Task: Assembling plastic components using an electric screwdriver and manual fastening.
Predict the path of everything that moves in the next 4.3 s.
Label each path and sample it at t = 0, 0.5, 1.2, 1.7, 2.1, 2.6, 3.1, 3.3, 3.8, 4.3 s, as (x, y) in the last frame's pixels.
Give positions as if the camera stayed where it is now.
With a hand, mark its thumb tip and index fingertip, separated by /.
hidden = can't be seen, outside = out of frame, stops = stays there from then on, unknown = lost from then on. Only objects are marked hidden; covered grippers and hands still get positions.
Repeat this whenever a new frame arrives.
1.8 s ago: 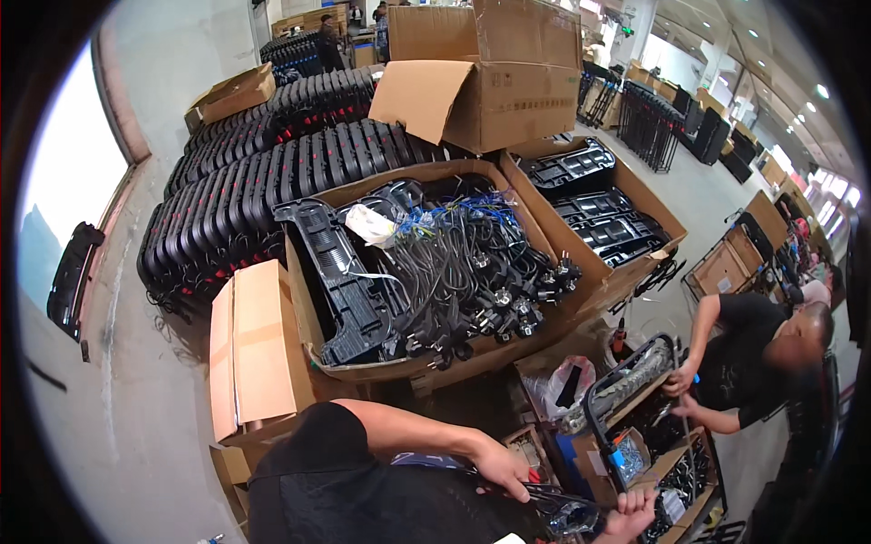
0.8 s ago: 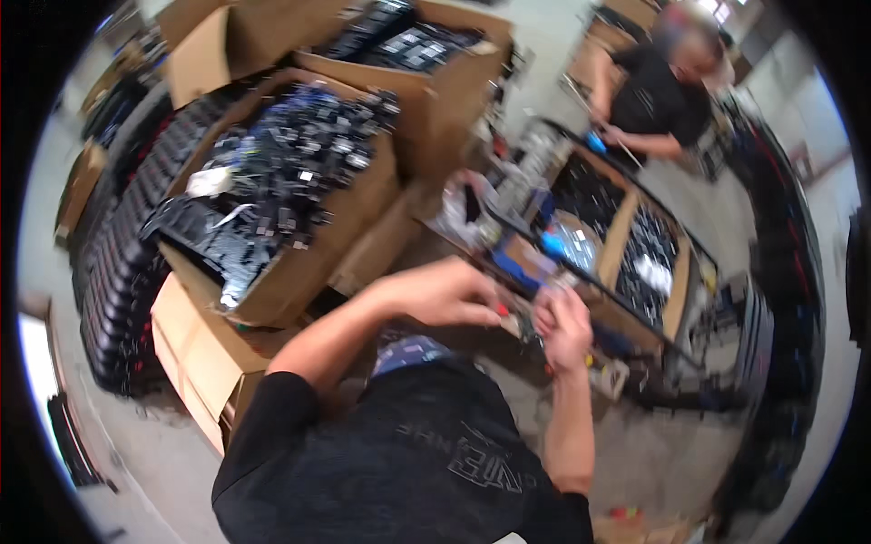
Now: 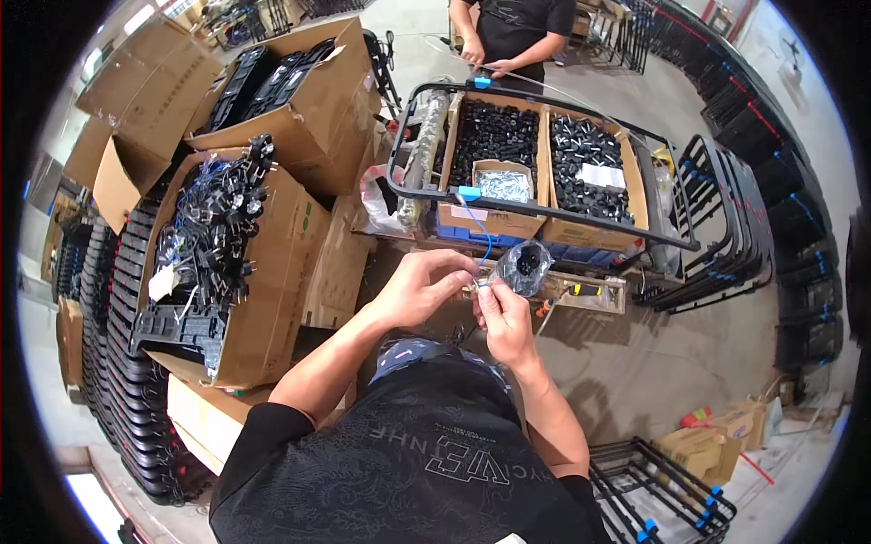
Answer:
black power cord: (480, 279) (501, 293) (491, 326) (480, 339) (452, 347) (409, 347) (415, 325) (417, 313) (427, 241) (427, 238)
left hand: (468, 277)/(475, 268) (485, 305)/(490, 299) (489, 311)/(487, 301) (487, 306)/(485, 296) (470, 308)/(466, 302) (419, 310)/(415, 303) (410, 300)/(411, 304) (412, 296)/(414, 300) (414, 198)/(415, 191) (409, 214)/(413, 212)
right hand: (480, 293)/(476, 304) (503, 297)/(498, 290) (492, 322)/(484, 333) (490, 313)/(483, 312) (478, 312)/(471, 308) (425, 310)/(419, 313) (413, 306)/(409, 308) (416, 299)/(413, 302) (426, 237)/(422, 241) (425, 226)/(420, 232)

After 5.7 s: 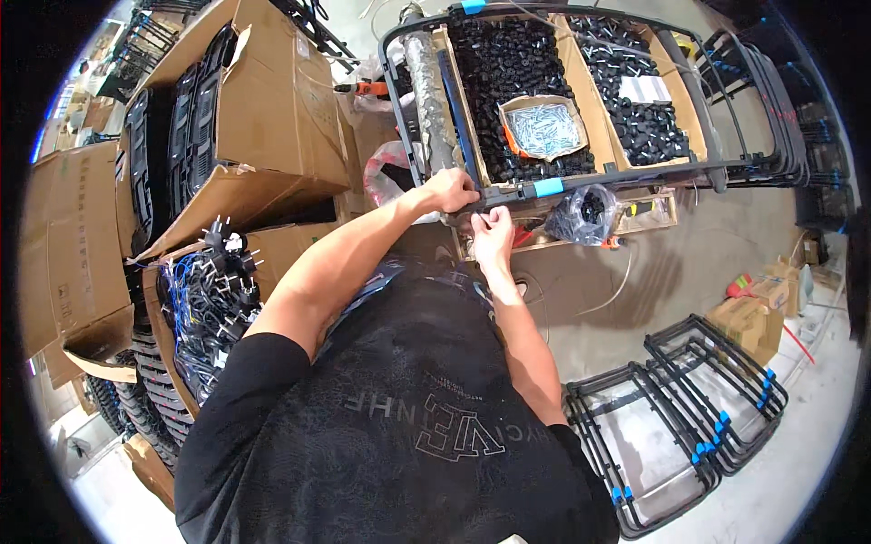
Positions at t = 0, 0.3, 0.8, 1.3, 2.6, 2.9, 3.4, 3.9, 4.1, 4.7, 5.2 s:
black power cord: (480, 220) (477, 224) (469, 207) (466, 200) (463, 216) (466, 221) (473, 221) stops
small black cord clip: hidden hidden hidden hidden hidden (537, 220) (477, 233) stops
left hand: (476, 197)/(469, 194) (463, 171)/(455, 169) (424, 95)/(417, 97) (473, 224)/(459, 232) (461, 217)/(465, 219) (466, 225)/(471, 227) (471, 227)/(475, 225) (477, 226)/(478, 226) (479, 225)/(479, 228) (477, 224)/(477, 223) (478, 236)/(476, 228)
right hand: (477, 217)/(487, 217) (477, 251)/(486, 251) (488, 243)/(483, 248) (482, 239)/(479, 240) (585, 206)/(589, 202) (547, 218)/(547, 212) (484, 233)/(485, 228) (483, 239)/(482, 229) stops

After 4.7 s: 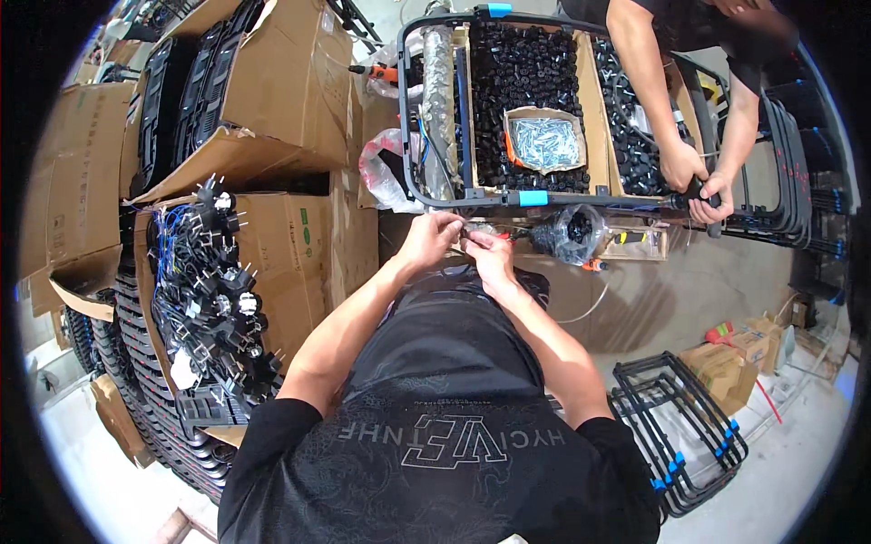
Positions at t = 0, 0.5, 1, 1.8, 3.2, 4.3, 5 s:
red-handled pliers: (505, 235) (505, 235) (497, 242) hidden (541, 375) (483, 256) (480, 256)
black power cord: (456, 218) (460, 221) (467, 215) (467, 202) (472, 226) stops
small black cord clip: (461, 230) (459, 234) (452, 244) (447, 240) (448, 231) (460, 230) (462, 226)
left hand: (460, 223)/(460, 222) (459, 235)/(458, 227) (452, 242)/(455, 238) (446, 239)/(452, 236) (445, 226)/(453, 225) (454, 227)/(458, 226) (455, 222)/(462, 221)
right hand: (462, 241)/(463, 233) (462, 240)/(462, 234) (501, 238)/(504, 243) (499, 226)/(503, 223) (560, 380)/(560, 372) (491, 278)/(497, 259) (482, 281)/(496, 255)

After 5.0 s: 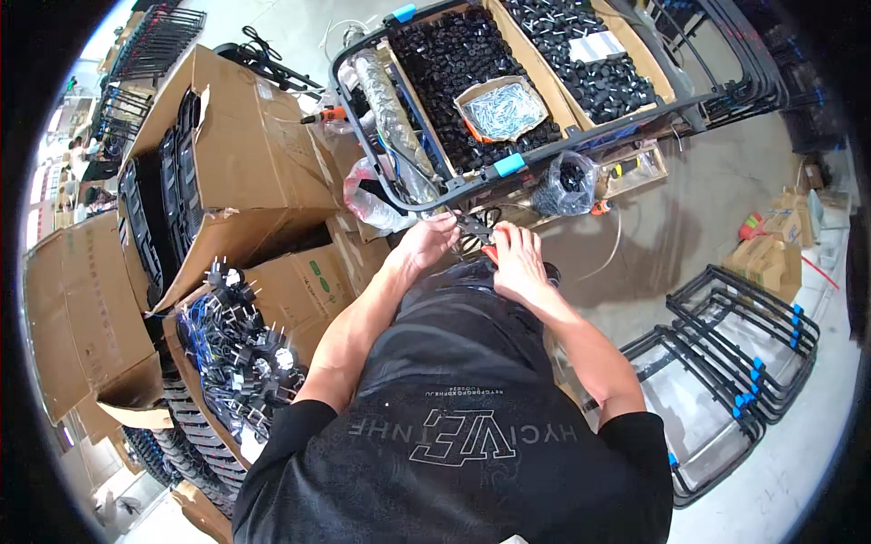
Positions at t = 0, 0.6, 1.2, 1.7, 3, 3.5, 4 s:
red-handled pliers: (483, 238) (473, 246) (449, 239) (476, 237) (495, 218) (522, 227) (538, 228)
black power cord: (453, 214) (442, 209) (440, 219) (448, 222) (447, 230) stops
left hand: (450, 217)/(456, 214) (437, 211)/(434, 199) (438, 209)/(435, 197) (447, 204)/(434, 195) (443, 211)/(432, 197) (318, 208)/(305, 195) (200, 165)/(189, 166)
right hand: (496, 261)/(499, 231) (486, 271)/(498, 230) (463, 261)/(485, 222) (487, 246)/(473, 228) (506, 238)/(494, 235) (531, 241)/(533, 218) (549, 229)/(547, 225)

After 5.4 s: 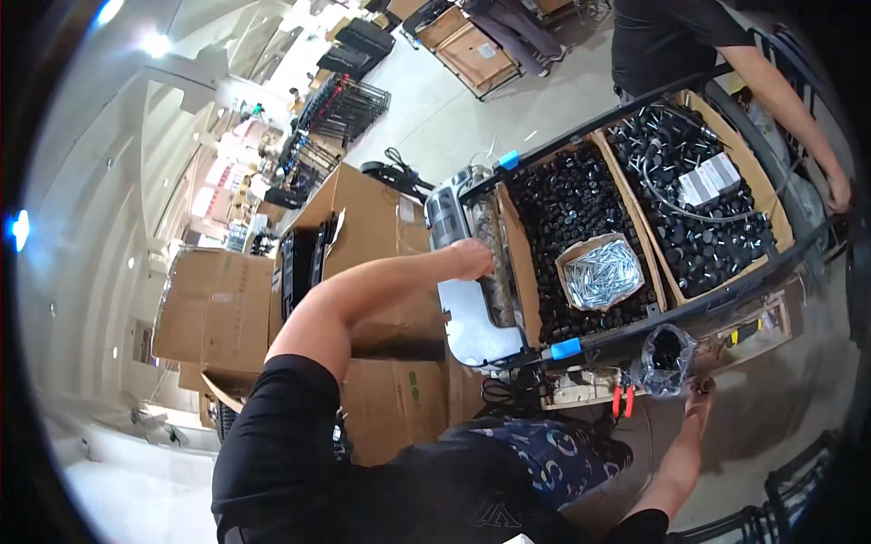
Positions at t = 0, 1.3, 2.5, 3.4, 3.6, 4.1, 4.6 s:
orange power screwdriver: (698, 388) (614, 425) (724, 431) (706, 510) (761, 505) (682, 500) outside
small dark screws: hidden hidden (502, 332) hidden hidden (402, 308) (389, 272)
left hand: (484, 273)/(480, 272) (521, 343)/(520, 337) (497, 319)/(499, 319) (412, 291)/(415, 285) (396, 291)/(397, 291) (397, 298)/(403, 291) (385, 263)/(387, 261)
right hand: (710, 382)/(705, 375) (699, 397)/(673, 405) outside (744, 468)/(761, 450) (790, 471)/(811, 458) (710, 472)/(705, 472) (608, 535)/(603, 536)

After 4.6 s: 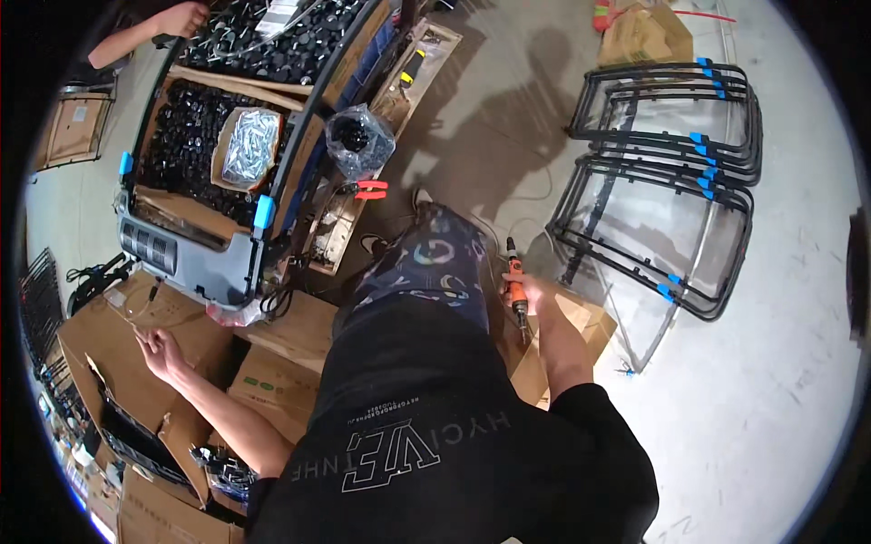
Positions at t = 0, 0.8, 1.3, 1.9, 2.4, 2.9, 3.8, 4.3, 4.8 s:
orange power screwdriver: (517, 288) (735, 240) (689, 198) (490, 95) (397, 205) (419, 214) (594, 78) (236, 377) (145, 336)
small dark screws: (147, 340) (96, 278) (159, 251) (347, 203) (262, 229) (229, 285) (278, 354) (276, 326) (217, 300)
left hand: (139, 339)/(137, 335) (89, 272)/(88, 269) (147, 249)/(145, 235) (330, 206)/(342, 197) (247, 227)/(260, 217) (211, 280)/(220, 265) (262, 358)/(262, 347) (263, 335)/(266, 321) (214, 307)/(217, 293)
right hand: (504, 272)/(503, 277) (748, 224)/(748, 226) (774, 63)/(766, 56) (475, 78)/(447, 72) (400, 180)/(365, 164) (427, 179)/(383, 163) (600, 27)/(553, 28) (200, 368)/(191, 363) (126, 326)/(121, 320)

